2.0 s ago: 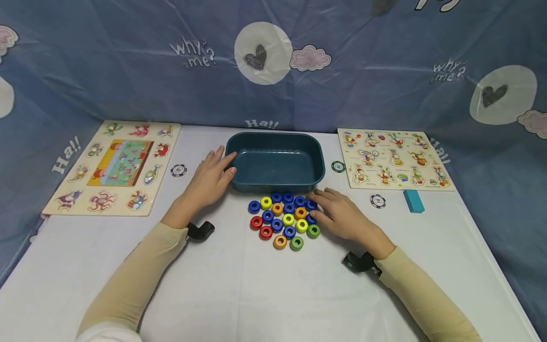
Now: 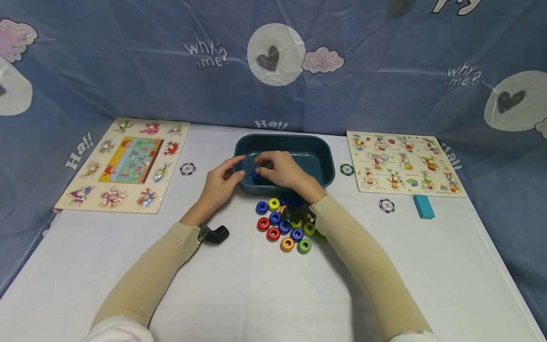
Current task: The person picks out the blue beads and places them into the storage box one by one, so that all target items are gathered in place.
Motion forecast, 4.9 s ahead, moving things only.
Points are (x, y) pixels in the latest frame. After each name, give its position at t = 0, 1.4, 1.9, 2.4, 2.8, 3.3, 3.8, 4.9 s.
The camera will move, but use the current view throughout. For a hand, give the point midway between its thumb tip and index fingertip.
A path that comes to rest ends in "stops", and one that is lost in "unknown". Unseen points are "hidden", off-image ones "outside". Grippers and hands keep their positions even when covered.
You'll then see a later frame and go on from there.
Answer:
blue bead: (262, 207) (279, 171) (281, 184) stops
blue bead: (275, 218) (275, 218) (275, 218) (275, 218) (275, 218) (274, 221) (296, 167) (295, 173)
right hand: (249, 167) (270, 172) (290, 168) (286, 166) (268, 211) (268, 223) (288, 169) (287, 166)

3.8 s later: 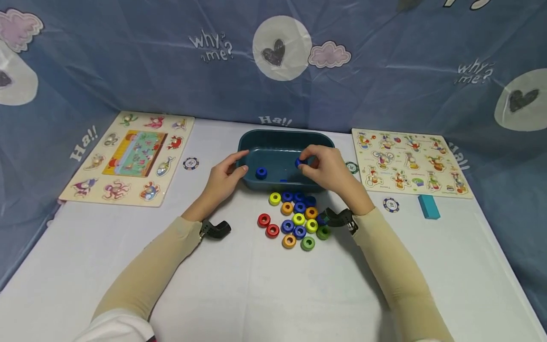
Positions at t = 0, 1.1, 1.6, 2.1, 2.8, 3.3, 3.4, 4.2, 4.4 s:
blue bead: (299, 207) (299, 207) hidden hidden (288, 208) (307, 167) (305, 169) (296, 180) (296, 180)
right hand: (292, 166) (290, 163) (287, 208) (289, 210) (282, 212) (302, 169) (301, 170) (279, 210) (277, 210)

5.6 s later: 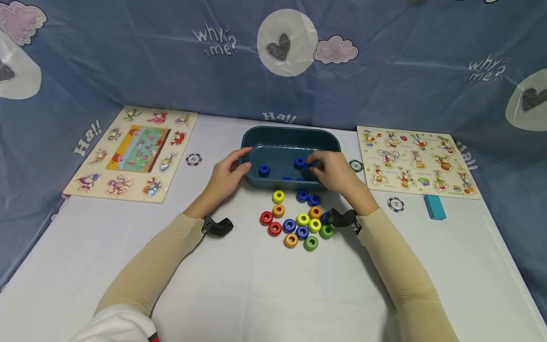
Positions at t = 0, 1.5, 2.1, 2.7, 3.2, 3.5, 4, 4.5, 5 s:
blue bead: (314, 199) hidden (304, 173) (316, 169) (312, 172) (313, 175) hidden hidden hidden
blue bead: (302, 196) (302, 196) (302, 196) (302, 196) (302, 196) (302, 196) (302, 196) (287, 202) (287, 199)
right hand: (303, 166) (285, 204) (297, 177) (303, 169) (297, 169) (296, 169) (280, 199) stops

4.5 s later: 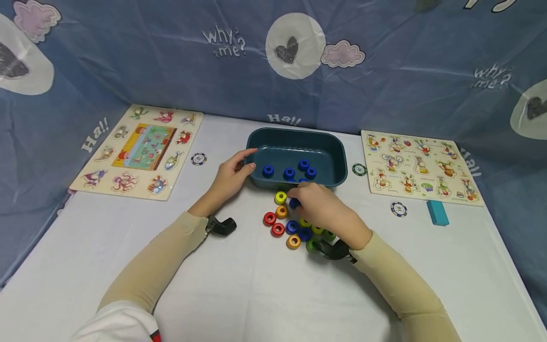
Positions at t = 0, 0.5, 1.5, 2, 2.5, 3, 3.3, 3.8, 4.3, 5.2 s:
blue bead: (294, 202) (295, 200) (318, 172) (317, 172) (318, 182) stops
blue bead: (292, 227) (292, 227) (292, 227) (292, 227) (292, 227) (291, 227) (293, 223) (307, 176) (322, 173) hidden
right hand: (285, 205) (285, 201) (305, 170) (305, 170) (294, 180) (284, 229) (282, 225) (298, 178) (310, 170) (311, 173)

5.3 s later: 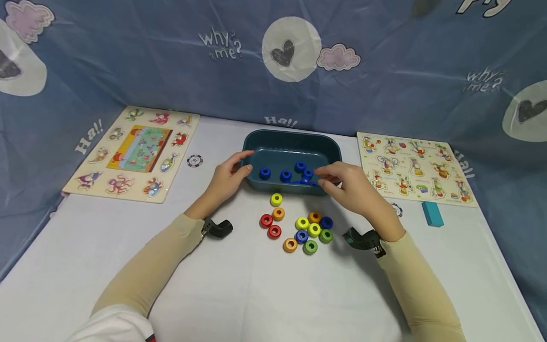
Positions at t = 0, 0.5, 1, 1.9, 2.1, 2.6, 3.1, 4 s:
blue bead: (327, 222) (327, 222) (323, 221) (316, 216) (309, 209) (316, 164) (315, 170) (315, 174)
right hand: (311, 178) (318, 202) (316, 224) (307, 218) (302, 212) (303, 167) (303, 170) (304, 174)

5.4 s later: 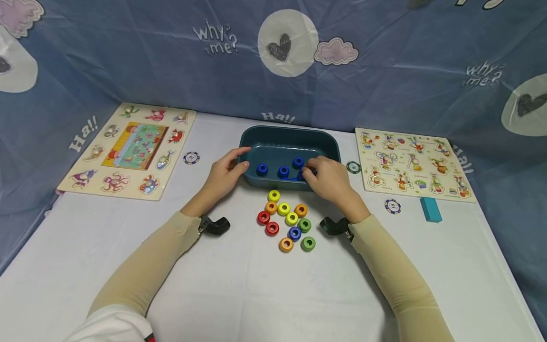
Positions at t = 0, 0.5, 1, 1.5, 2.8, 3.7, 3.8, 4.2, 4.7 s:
blue bead: (313, 171) (313, 172) (314, 172) (313, 171) (313, 171) hidden hidden hidden (324, 177)
right hand: (300, 171) (299, 171) (298, 171) (298, 170) (299, 171) (295, 167) (296, 169) (297, 171) (288, 216)

